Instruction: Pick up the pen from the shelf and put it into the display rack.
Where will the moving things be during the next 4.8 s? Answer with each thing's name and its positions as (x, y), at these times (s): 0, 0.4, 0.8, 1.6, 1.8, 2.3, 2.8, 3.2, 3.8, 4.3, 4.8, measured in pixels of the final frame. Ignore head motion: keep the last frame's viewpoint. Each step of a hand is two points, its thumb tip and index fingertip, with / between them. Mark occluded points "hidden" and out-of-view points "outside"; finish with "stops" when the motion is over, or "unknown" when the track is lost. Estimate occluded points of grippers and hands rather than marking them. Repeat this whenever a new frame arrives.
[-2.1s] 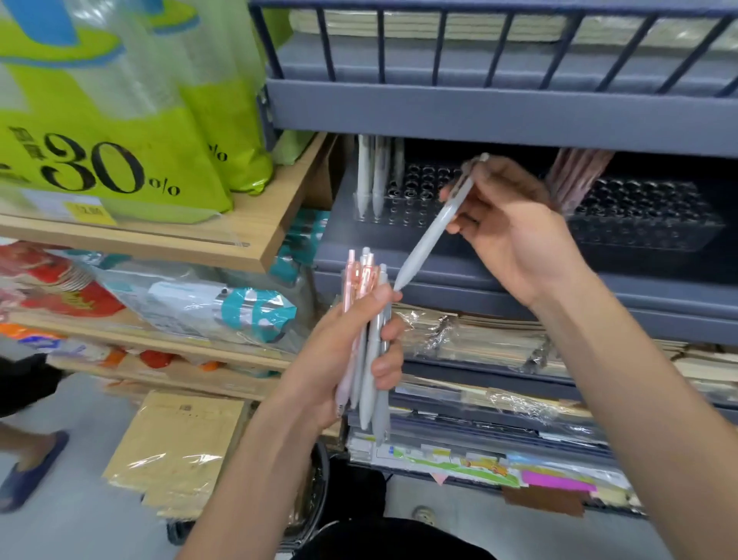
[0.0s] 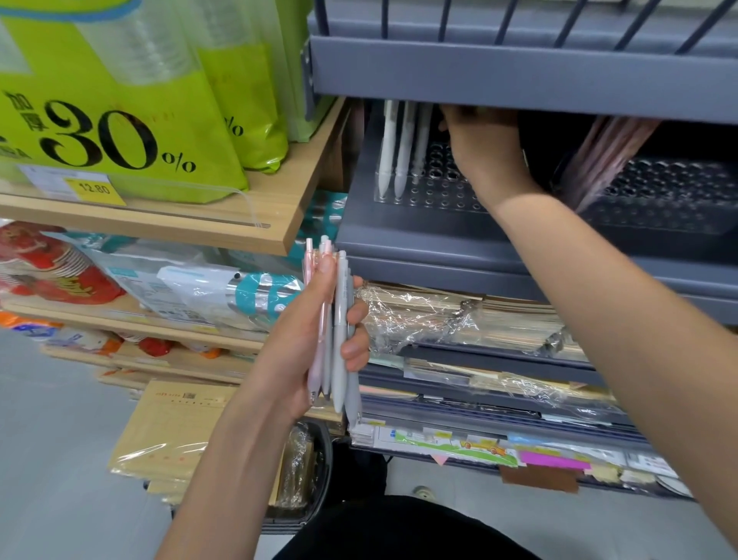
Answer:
bunch of pink and grey pens: (332, 329) (336, 327) (371, 326) (377, 313) (367, 314) (348, 324) (339, 331) (340, 328) (360, 318) (349, 317) (342, 326)
white pen: hidden hidden (380, 344) (426, 262) (458, 175) (445, 129) hidden hidden hidden hidden hidden
grey pen: hidden hidden hidden hidden hidden (369, 339) (364, 344) (368, 338) (409, 267) (450, 167) (429, 145)
left hand: (335, 254)/(365, 288) (357, 296)/(357, 284) (402, 311)/(399, 297) (412, 284)/(398, 282) (398, 287)/(387, 281) (378, 304)/(376, 295) (377, 308)/(366, 307) (384, 307)/(361, 289) (399, 293)/(383, 286) (379, 299)/(359, 276) (368, 315)/(366, 287)

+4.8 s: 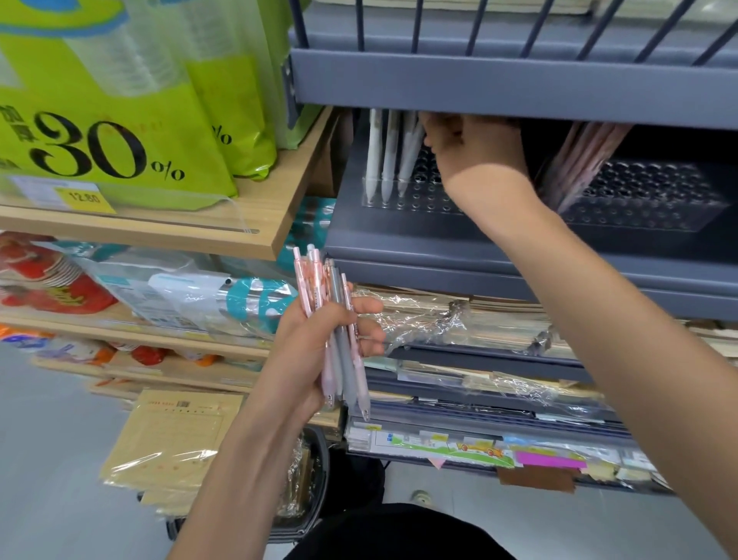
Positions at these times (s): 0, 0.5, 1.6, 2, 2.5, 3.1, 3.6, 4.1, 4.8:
bunch of pink and grey pens: (331, 328) (309, 340) (358, 349) (445, 350) (516, 345) (539, 347) (506, 349) (457, 350) (378, 338)
pink pen: (356, 346) (337, 353) (388, 364) (479, 353) (578, 291) (641, 169) (595, 177) (595, 183) (595, 183)
grey pen: hidden hidden (372, 355) (474, 357) (551, 350) (582, 349) (546, 352) (504, 361) (446, 280)
white pen: hidden hidden hidden hidden hidden hidden hidden (468, 345) (389, 332)
left hand: (356, 317)/(354, 290) (334, 320)/(336, 290) (390, 330)/(396, 303) (489, 337)/(486, 311) (554, 328)/(543, 308) (574, 318)/(571, 319) (540, 322)/(537, 320) (492, 325)/(502, 321) (408, 317)/(422, 312)
right hand: (427, 103)/(432, 109) (412, 120)/(419, 123) (392, 282)/(391, 280) (493, 288)/(488, 289) (599, 269)/(587, 263) (685, 143)/(665, 149) (632, 137)/(620, 130) (493, 297)/(490, 293) (442, 248)/(439, 246)

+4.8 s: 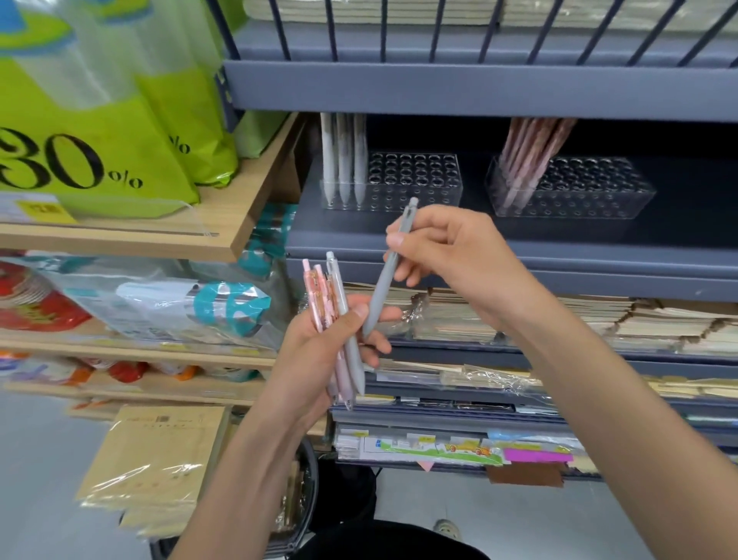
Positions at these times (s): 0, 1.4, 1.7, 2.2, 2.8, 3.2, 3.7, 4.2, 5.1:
bunch of pink and grey pens: (336, 329) (312, 345) (319, 347) (323, 346) (321, 344) (360, 332) (357, 330) (328, 336) (337, 332)
grey pen: (390, 268) (380, 144) (383, 147) (387, 152) (389, 146) (389, 146) (389, 146) (389, 146) hidden
white pen: (346, 323) (328, 335) (335, 340) (338, 337) (342, 329) (389, 316) (410, 234) (402, 144) (390, 150)
grey pen: hidden hidden hidden hidden hidden hidden (363, 323) (338, 333) (354, 324)
left hand: (362, 307)/(377, 303) (338, 313)/(343, 307) (340, 318)/(350, 311) (344, 317)/(355, 310) (344, 311)/(346, 316) (393, 300)/(401, 302) (380, 297)/(389, 292) (342, 299)/(348, 309) (351, 300)/(356, 304)
right hand: (390, 241)/(387, 239) (381, 138)/(387, 138) (389, 144)/(391, 150) (395, 145)/(396, 154) (416, 126)/(408, 128) (388, 271)/(391, 273) (406, 225)/(402, 226) (414, 129)/(411, 139) (360, 271)/(364, 276)

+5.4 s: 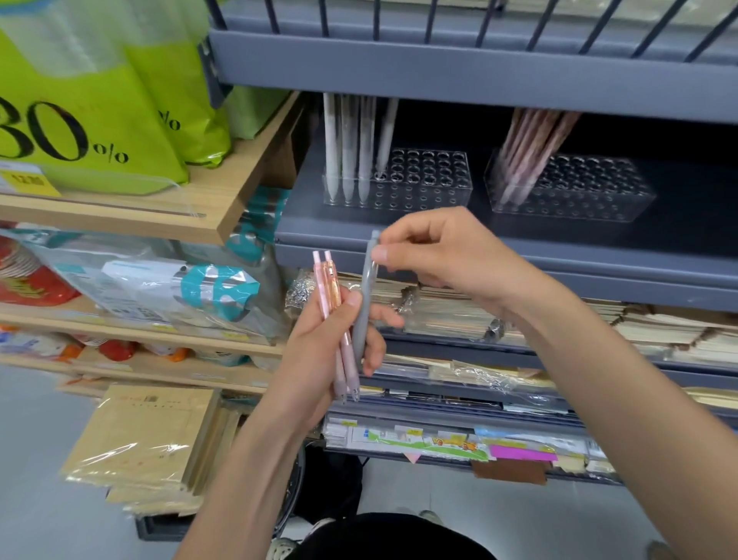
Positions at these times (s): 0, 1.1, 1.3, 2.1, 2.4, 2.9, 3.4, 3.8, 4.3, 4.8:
bunch of pink and grey pens: (337, 326) (302, 323) (295, 315) (372, 322) hidden hidden hidden hidden hidden hidden
grey pen: (364, 300) (394, 140) (390, 136) hidden hidden hidden hidden hidden hidden hidden
pink pen: hidden hidden hidden (384, 317) (486, 266) (660, 167) (571, 147) (553, 155) (607, 150) (607, 150)
pink pen: hidden hidden hidden (368, 320) (432, 331) (518, 310) (517, 304) (514, 307) (543, 256) (627, 186)
left hand: (357, 292)/(369, 301) (297, 272)/(327, 304) (304, 276)/(313, 318) (383, 291)/(425, 313) (449, 292)/(476, 308) (535, 287)/(541, 304) (525, 288)/(534, 275) (519, 312)/(536, 287) (529, 268)/(531, 260) (539, 256)/(523, 237)
right hand: (373, 256)/(375, 259) (402, 116)/(406, 118) (388, 121)/(398, 117) (388, 269)/(387, 271) (515, 209)/(500, 208) (654, 159)/(656, 158) (572, 108)/(564, 109) (548, 109)/(541, 108) (578, 229)/(563, 240) (644, 166)/(645, 163)

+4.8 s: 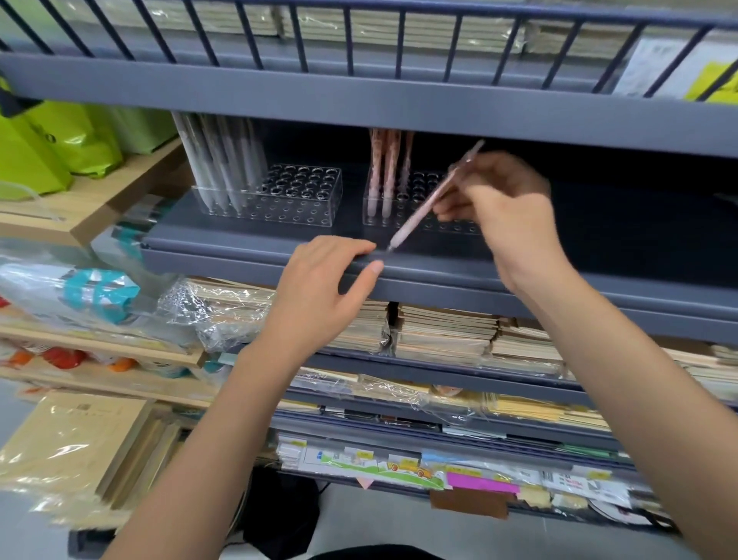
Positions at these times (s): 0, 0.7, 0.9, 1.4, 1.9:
pink pen: (436, 196) (405, 169) (405, 168) (399, 171) hidden
left hand: (374, 263)/(371, 246) (369, 274)/(365, 244) (368, 274)/(366, 245) (369, 283)/(370, 250) (315, 470)/(326, 475)
right hand: (457, 178)/(452, 175) (407, 137)/(407, 140) (403, 125)/(402, 143) (459, 178)/(444, 172) outside

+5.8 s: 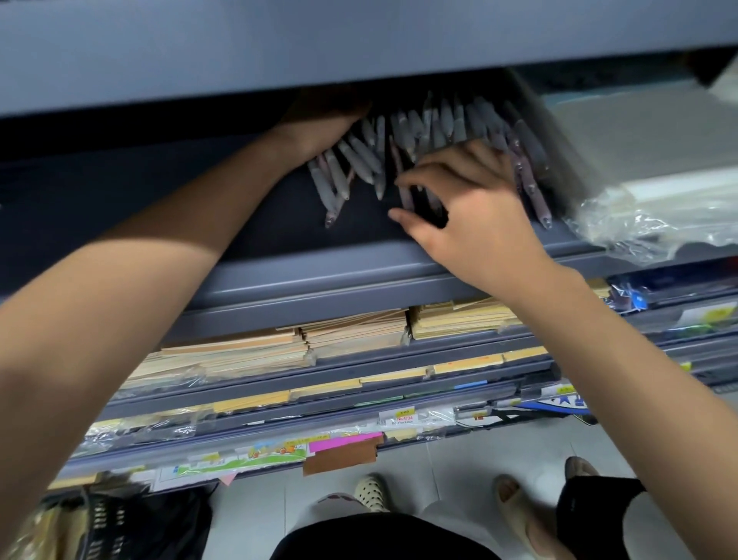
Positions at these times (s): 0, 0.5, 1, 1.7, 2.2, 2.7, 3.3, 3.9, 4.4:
right hand: (396, 207)/(408, 184) (402, 209)/(424, 180) (413, 203)/(423, 189) (346, 217)/(390, 192) (391, 203)/(393, 200) (379, 194)/(390, 188) (454, 183)/(461, 168) (473, 164)/(479, 157) (488, 152)/(491, 148)

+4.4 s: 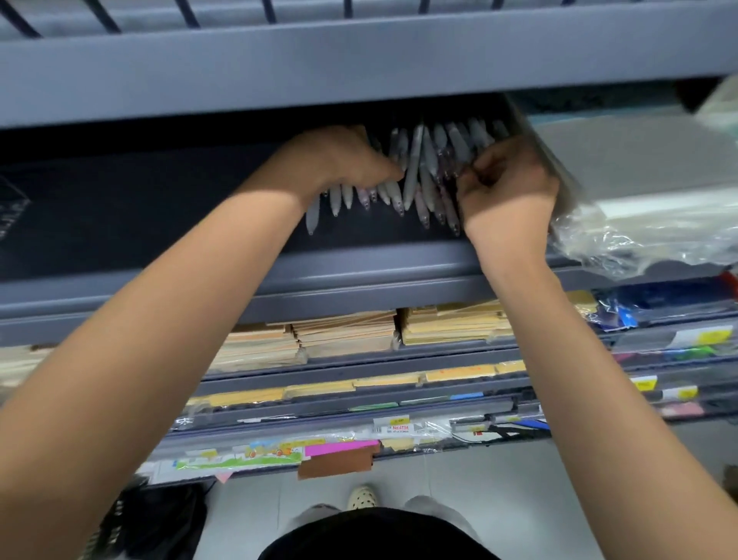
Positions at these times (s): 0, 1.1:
left hand: (403, 171)/(369, 151) (366, 182)/(347, 204)
right hand: (473, 168)/(476, 164) (463, 152)/(477, 151)

